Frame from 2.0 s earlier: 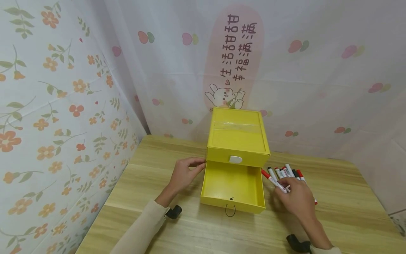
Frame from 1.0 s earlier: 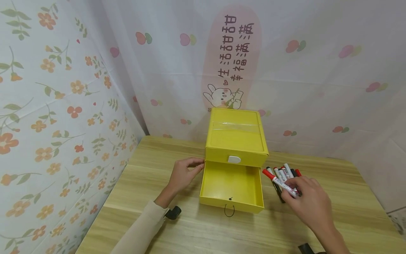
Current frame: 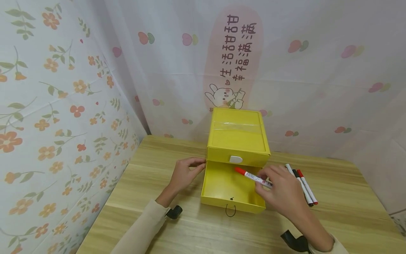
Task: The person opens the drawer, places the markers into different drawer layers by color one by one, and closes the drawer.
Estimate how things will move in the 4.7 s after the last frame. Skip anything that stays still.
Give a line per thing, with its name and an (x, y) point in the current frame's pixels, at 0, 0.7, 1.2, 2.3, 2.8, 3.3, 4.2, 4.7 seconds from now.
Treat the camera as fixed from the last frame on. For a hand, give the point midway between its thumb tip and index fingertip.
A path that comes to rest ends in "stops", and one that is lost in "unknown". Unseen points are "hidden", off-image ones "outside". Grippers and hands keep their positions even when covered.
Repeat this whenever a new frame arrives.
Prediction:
slim white marker with red cap: (254, 178) (238, 179) (235, 178) (226, 187) (223, 187) (220, 191) stops
right hand: (261, 183) (245, 181) (238, 180) (236, 188) (231, 191) (231, 189) (260, 185) (280, 179)

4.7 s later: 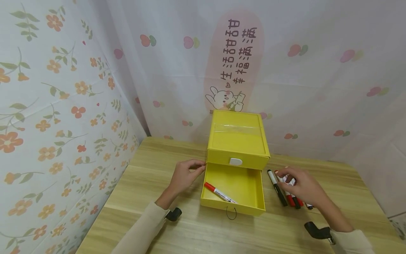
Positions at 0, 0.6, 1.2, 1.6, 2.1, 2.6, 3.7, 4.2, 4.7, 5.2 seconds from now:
thick white marker with red cap: (285, 188) (285, 188) (284, 187) (283, 187) (284, 184) (288, 182) (289, 184) (290, 186) (278, 187) (259, 181)
right hand: (279, 181) (288, 185) (286, 188) (286, 189) (287, 187) (290, 184) (293, 187) (296, 191) (283, 191) (263, 184)

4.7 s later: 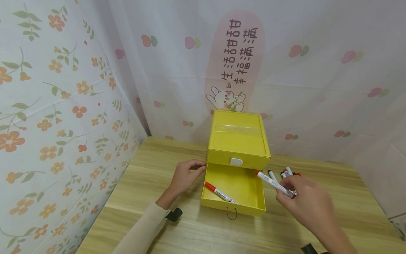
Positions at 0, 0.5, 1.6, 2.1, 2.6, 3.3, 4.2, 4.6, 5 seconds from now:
thick white marker with red cap: (279, 187) (260, 181) (243, 180) (238, 182) (232, 186) (228, 191) stops
right hand: (284, 191) (264, 184) (246, 182) (242, 184) (236, 186) (231, 190) (236, 190) (248, 191) (263, 186)

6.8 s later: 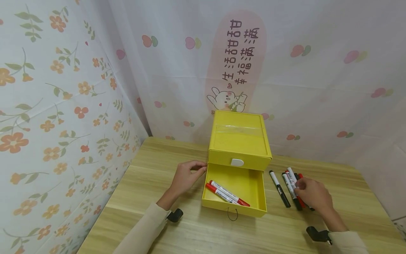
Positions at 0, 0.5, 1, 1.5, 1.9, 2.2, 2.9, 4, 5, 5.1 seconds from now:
red-capped marker with red lettering: (295, 189) (293, 189) (294, 188) (297, 182) (298, 177) (298, 172) (296, 158) (256, 164) (254, 167) (253, 167)
left hand: (209, 168) (209, 168) (209, 168) (209, 164) (210, 162) stops
right hand: (299, 189) (296, 191) (296, 190) (301, 184) (304, 179) (304, 174) (300, 161) (260, 171) (255, 174) (255, 174)

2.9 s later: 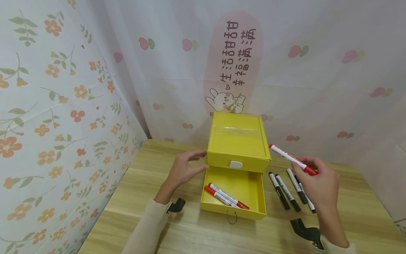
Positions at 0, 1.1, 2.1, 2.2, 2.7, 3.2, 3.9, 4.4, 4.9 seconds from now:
red-capped marker with red lettering: (294, 160) (254, 170) (250, 174) (249, 173) (246, 175) (242, 179) (239, 184) (234, 187) (233, 189)
right hand: (299, 163) (259, 173) (254, 176) (253, 176) (250, 178) (246, 181) (243, 186) (239, 190) (237, 194)

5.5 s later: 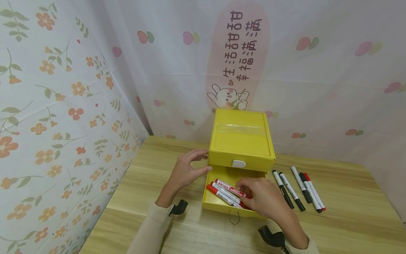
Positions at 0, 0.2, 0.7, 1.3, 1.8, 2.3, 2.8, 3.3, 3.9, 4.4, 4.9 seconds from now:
slim white marker with red cap: (315, 192) (315, 192) (315, 192) (315, 192) (315, 192) (315, 192) (314, 191) (315, 189) (316, 186) (319, 179) (321, 175)
right hand: (240, 196) (240, 195) (262, 185) (308, 169) (316, 179) (322, 186) (321, 190) (323, 191) (324, 192) (325, 183) (325, 178)

